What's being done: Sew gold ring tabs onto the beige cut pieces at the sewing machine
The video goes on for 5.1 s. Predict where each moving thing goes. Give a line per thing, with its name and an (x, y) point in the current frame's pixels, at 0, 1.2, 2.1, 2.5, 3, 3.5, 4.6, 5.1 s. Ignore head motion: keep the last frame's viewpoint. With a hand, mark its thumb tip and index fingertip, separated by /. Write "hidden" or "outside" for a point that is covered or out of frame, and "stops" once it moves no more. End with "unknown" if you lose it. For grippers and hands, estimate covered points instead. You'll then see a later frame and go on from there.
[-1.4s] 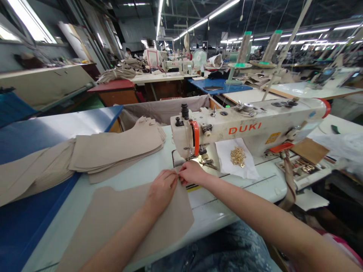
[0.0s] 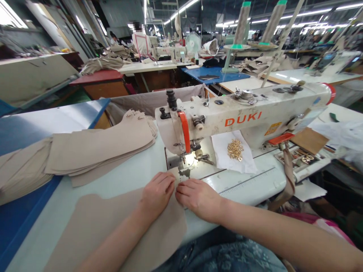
beige cut fabric piece: (116, 233) (119, 233) (122, 230) (122, 230) (119, 235) (129, 221) (138, 202) (135, 208)
left hand: (173, 180)/(176, 184) (176, 183)/(179, 185) (178, 180)/(179, 182) (177, 180)/(180, 181) (175, 182)/(178, 182) (181, 172)/(183, 173) (182, 160)/(184, 163) (181, 167)/(184, 163)
right hand: (178, 201)/(178, 199) (180, 196)/(179, 194) (180, 196)/(179, 196) (179, 195)/(179, 193) (179, 192)/(181, 193) (185, 183)/(186, 182) (187, 171)/(187, 172) (187, 177)/(188, 177)

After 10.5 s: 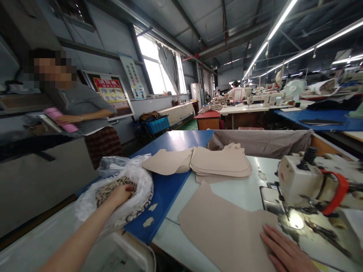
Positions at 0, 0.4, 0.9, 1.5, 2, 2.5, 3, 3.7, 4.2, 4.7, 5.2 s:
beige cut fabric piece: (227, 228) (229, 229) (227, 231) (245, 211) (235, 218) stops
small beige fabric tab: hidden hidden hidden (294, 246) hidden hidden hidden (301, 247) (300, 245) (301, 260) outside
gold metal ring: hidden hidden hidden hidden hidden hidden outside outside (319, 257) (316, 270) outside
right hand: (270, 256)/(261, 236) (272, 258)/(261, 238) (268, 251)/(256, 234) (308, 250)/(290, 248) outside outside outside outside (324, 263)/(307, 246) outside/(310, 266) outside

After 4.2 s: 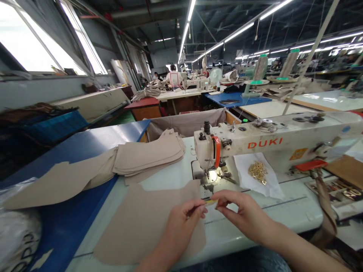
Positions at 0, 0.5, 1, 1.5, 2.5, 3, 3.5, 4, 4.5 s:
beige cut fabric piece: (149, 223) (149, 223) (149, 223) (149, 223) (149, 223) (149, 223) (149, 223) (149, 223) (159, 228)
small beige fabric tab: (206, 203) (207, 215) (206, 232) (202, 222) (201, 220) (204, 215) (205, 216) (206, 206) (202, 190)
gold metal ring: (216, 205) (214, 216) (210, 234) (204, 224) (201, 218) (203, 213) (203, 213) (202, 208) (198, 191)
left hand: (203, 208)/(208, 207) (203, 215)/(206, 222) (206, 232)/(204, 240) (204, 219)/(200, 227) (204, 221)/(198, 223) (206, 214)/(199, 215) (205, 215)/(198, 215) (196, 202)/(196, 196) (198, 199)/(197, 185)
right hand: (218, 208)/(209, 202) (220, 217)/(211, 216) (211, 241)/(212, 230) (204, 223)/(206, 224) (205, 221)/(206, 228) (206, 211)/(209, 218) (206, 215)/(207, 214) (210, 209)/(208, 214) (204, 193)/(204, 195)

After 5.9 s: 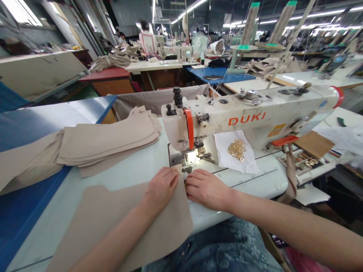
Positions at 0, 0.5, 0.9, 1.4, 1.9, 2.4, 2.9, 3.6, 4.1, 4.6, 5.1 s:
beige cut fabric piece: (122, 224) (123, 221) (124, 219) (123, 219) (122, 221) (123, 220) (124, 219) (122, 220) (138, 194) (140, 187) (139, 191)
left hand: (178, 175)/(180, 178) (179, 175)/(182, 177) (180, 175)/(183, 177) (180, 175)/(183, 177) (180, 175)/(182, 178) (180, 175)/(182, 178) (180, 175)/(182, 177) (178, 176)/(182, 176) (186, 162)/(188, 164) (184, 159)/(187, 160) (183, 159)/(188, 160)
right hand: (186, 194)/(187, 191) (183, 192)/(184, 193) (182, 191)/(183, 193) (182, 188)/(182, 187) (182, 186)/(182, 185) (182, 188)/(183, 188) (182, 188)/(183, 188) (181, 186)/(183, 186) (187, 172)/(189, 172) (189, 169)/(188, 169) (188, 168)/(189, 169)

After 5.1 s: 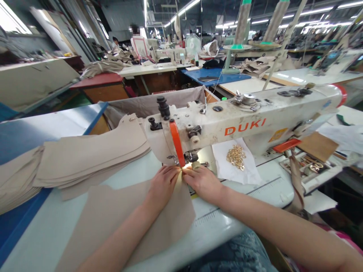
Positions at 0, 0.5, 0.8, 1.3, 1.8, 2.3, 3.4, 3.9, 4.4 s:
beige cut fabric piece: (125, 220) (122, 228) (125, 222) (125, 222) (124, 222) (124, 225) hidden (73, 149) (70, 152)
beige cut fabric piece: (10, 175) (10, 175) (10, 175) (10, 175) (10, 175) (10, 175) (10, 175) (10, 175) outside
left hand: (178, 172)/(184, 172) (178, 180)/(183, 173) (179, 180)/(182, 172) (180, 177)/(181, 170) (180, 177)/(182, 170) (181, 175)/(183, 169) outside (108, 158)/(103, 150) outside
right hand: (185, 181)/(185, 182) (184, 187)/(185, 186) (183, 186)/(184, 185) (184, 185)/(184, 183) (184, 184)/(184, 183) (184, 185)/(184, 183) (182, 215)/(172, 215) unknown

